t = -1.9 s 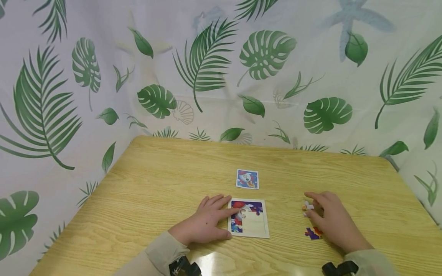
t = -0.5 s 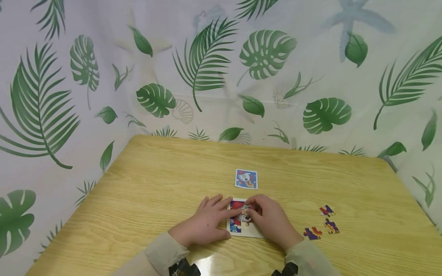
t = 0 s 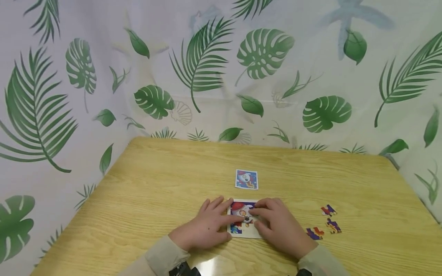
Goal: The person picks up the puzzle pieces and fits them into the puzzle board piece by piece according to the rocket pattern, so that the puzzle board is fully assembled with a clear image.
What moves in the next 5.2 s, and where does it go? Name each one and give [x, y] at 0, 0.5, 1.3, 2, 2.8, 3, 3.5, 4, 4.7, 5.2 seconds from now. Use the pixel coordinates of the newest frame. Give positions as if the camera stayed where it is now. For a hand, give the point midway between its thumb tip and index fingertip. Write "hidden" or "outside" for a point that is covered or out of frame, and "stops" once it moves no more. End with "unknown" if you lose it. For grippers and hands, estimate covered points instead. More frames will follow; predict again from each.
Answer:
right hand: [256, 210] [254, 211] [252, 211] [255, 208] [254, 209] [261, 207] [294, 212] [310, 225] stops

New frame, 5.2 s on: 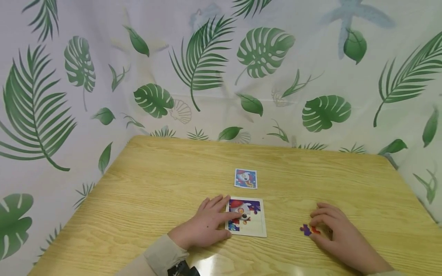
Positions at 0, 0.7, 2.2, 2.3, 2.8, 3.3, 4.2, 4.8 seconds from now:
purple puzzle piece with orange-red tip: [309, 229] [250, 228] [244, 226] stops
right hand: [306, 223] [255, 222] [252, 217] [252, 216] [265, 212] [319, 197] [326, 201] [328, 202]

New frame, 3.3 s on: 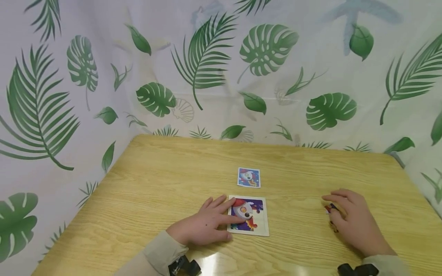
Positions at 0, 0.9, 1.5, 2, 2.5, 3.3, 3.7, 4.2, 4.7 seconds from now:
red and purple puzzle piece: [331, 208] [332, 207] [335, 205] [299, 206] [259, 214] stops
right hand: [324, 197] [331, 201] [332, 201] [301, 202] [265, 209] [261, 211] [259, 214] [260, 212] [261, 209]

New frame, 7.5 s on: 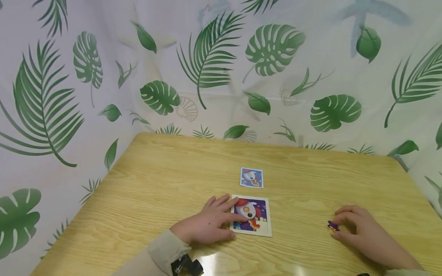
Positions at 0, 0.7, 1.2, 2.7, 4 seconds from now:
purple and yellow puzzle piece: [334, 226] [324, 222] [281, 220] [264, 228] [263, 227]
right hand: [327, 221] [323, 216] [286, 215] [271, 220] [268, 219]

